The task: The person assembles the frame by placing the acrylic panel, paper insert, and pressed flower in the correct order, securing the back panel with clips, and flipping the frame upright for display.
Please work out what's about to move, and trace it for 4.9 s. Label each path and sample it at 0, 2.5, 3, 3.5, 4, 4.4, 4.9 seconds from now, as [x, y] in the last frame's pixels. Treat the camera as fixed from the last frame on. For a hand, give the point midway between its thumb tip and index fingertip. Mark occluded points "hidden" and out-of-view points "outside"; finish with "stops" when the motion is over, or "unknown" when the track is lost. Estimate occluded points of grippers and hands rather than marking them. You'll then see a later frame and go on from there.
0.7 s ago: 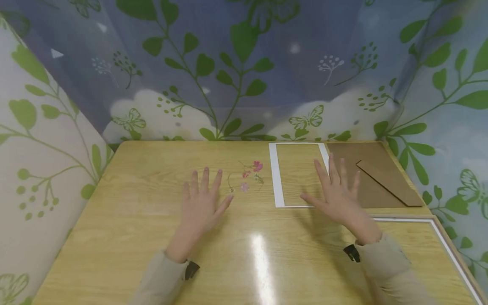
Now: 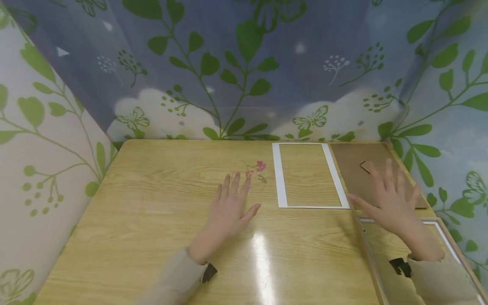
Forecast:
wooden picture frame with white inner rim: [413, 268] [411, 265] [392, 264] [363, 263] [337, 262] [313, 262] [286, 260]
left hand: [254, 188] [370, 261] [347, 260] [322, 264] [293, 262] [269, 261] [244, 250]

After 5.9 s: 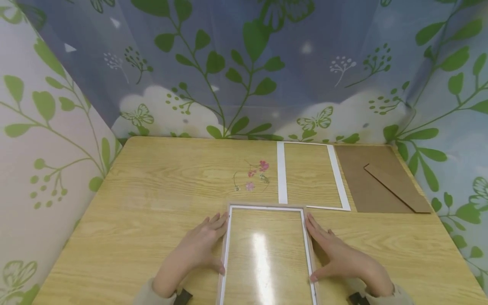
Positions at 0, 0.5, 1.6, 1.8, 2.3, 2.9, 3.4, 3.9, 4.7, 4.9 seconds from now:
clear acrylic panel: [159, 172] [159, 172] [159, 172] [158, 173] [153, 177] [161, 177] [184, 184] [221, 214] [256, 248] [261, 252]
left hand: [228, 241] [227, 234] [157, 178] [157, 181] [152, 184] [146, 176] [160, 183] [192, 208] [234, 247] [237, 251]

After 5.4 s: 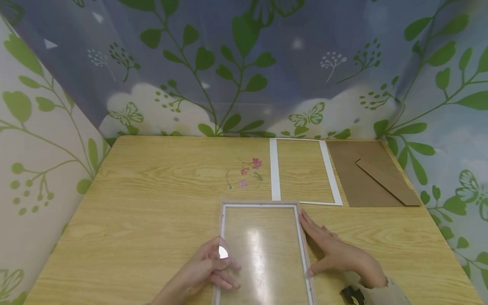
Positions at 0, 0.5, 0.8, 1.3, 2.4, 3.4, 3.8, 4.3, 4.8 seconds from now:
left hand: [232, 254] [233, 253] [230, 259] [229, 261] [232, 252] [251, 238] [255, 235] [255, 231] [248, 254]

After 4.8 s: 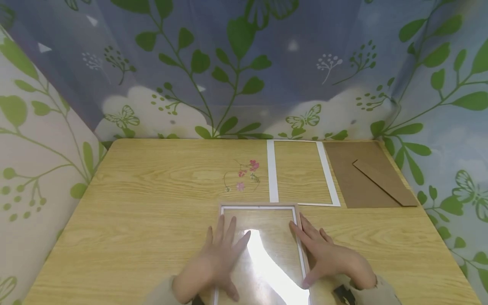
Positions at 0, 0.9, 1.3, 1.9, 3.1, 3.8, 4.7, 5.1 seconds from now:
left hand: [246, 257] [245, 266] [244, 267] [250, 240] [273, 172] [271, 168] [277, 166] [274, 165]

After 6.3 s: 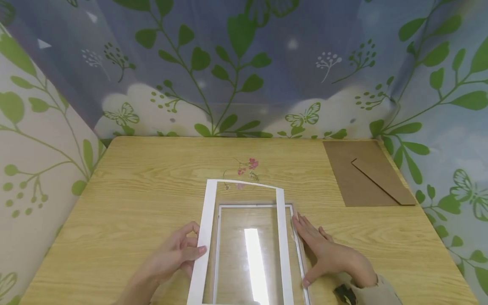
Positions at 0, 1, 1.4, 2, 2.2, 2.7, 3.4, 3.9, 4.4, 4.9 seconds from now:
white paper mat insert: [243, 240] [258, 253] stops
left hand: [207, 241] [222, 263] [228, 256] [230, 258] [229, 269] [238, 264] [232, 257] [224, 258] [224, 255] [221, 252]

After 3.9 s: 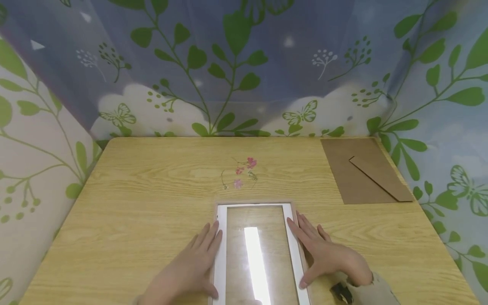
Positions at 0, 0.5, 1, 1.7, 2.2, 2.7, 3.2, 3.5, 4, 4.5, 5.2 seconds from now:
small green pressed flower sprig: [252, 175] [252, 175] [252, 175] [252, 175] [251, 175] [248, 170] [247, 207] [246, 225] stops
left hand: [222, 258] [222, 255] [219, 252] stops

